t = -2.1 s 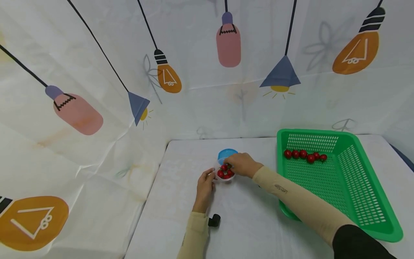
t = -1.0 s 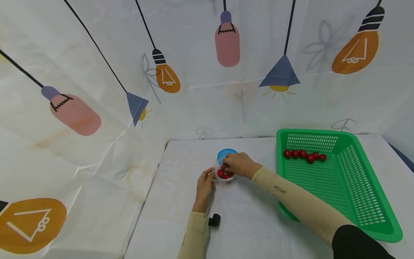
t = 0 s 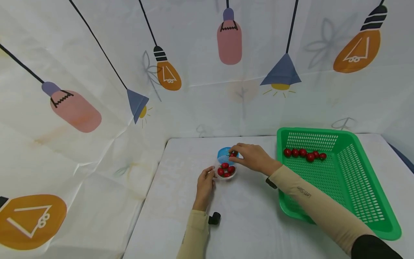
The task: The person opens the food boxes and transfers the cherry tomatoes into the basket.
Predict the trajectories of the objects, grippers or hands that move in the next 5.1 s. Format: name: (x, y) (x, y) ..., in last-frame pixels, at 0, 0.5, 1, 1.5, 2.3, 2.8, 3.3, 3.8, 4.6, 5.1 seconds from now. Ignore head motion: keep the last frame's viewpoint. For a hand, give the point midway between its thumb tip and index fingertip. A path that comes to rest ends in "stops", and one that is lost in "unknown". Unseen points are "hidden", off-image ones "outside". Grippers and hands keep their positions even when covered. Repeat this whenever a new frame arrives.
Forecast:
red cherry tomato: (234, 153) (248, 144) (275, 136) hidden hidden hidden (289, 163) stops
right hand: (231, 159) (246, 147) (273, 138) (290, 142) (291, 162) (291, 163) (293, 158) (286, 148) (258, 147) (240, 154)

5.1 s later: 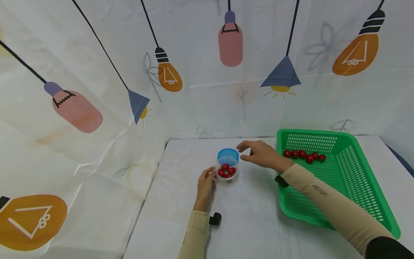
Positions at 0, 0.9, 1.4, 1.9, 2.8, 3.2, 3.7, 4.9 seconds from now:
red cherry tomato: (227, 176) (227, 176) (227, 176) (226, 175) (230, 170) (232, 167) (238, 156) (280, 144)
right hand: (240, 155) (230, 173) (230, 175) (229, 177) (229, 173) (231, 168) (239, 158) (282, 146)

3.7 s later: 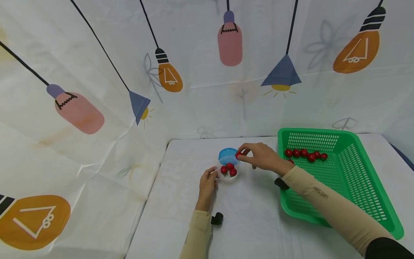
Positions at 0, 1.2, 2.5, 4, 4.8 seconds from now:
red cherry tomato: (239, 155) (281, 143) (300, 160) hidden (300, 163)
right hand: (239, 158) (283, 145) (300, 162) (273, 150) (241, 150)

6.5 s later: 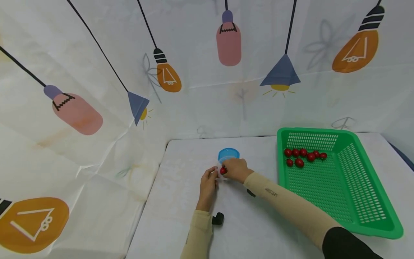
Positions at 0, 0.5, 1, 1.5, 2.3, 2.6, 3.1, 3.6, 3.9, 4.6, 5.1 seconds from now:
red cherry tomato: (223, 170) (223, 172) (223, 172) (223, 172) (224, 171) (224, 170) (222, 166) (229, 158) (237, 151) (272, 138) (294, 146)
right hand: (225, 175) (224, 175) (224, 175) (224, 175) (226, 175) (225, 174) (224, 169) (229, 161) (239, 155) (275, 141) (295, 148)

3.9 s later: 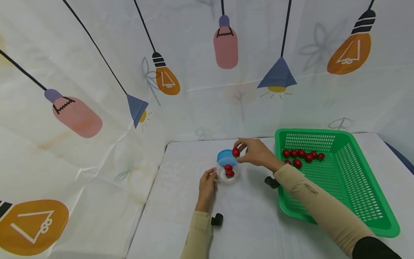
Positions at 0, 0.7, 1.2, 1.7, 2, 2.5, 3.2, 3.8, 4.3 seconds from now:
red cherry tomato: (235, 152) (270, 139) (292, 146) (304, 157) (304, 160) stops
right hand: (238, 156) (272, 142) (293, 149) (306, 160) (308, 164) (309, 166) (293, 150) (258, 143) (238, 151)

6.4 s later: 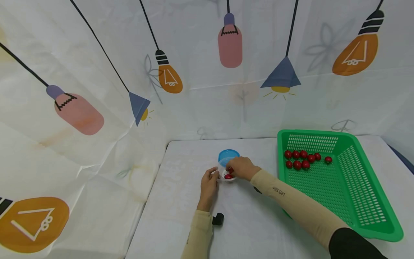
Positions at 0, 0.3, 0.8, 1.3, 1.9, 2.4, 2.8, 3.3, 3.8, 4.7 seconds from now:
red cherry tomato: (230, 170) (230, 170) (230, 168) (229, 161) (243, 149) (261, 144) (283, 145) (309, 147) (316, 156) hidden
right hand: (231, 176) (230, 176) (228, 172) (229, 163) (243, 150) (261, 146) (284, 146) (310, 149) (317, 158) (317, 166)

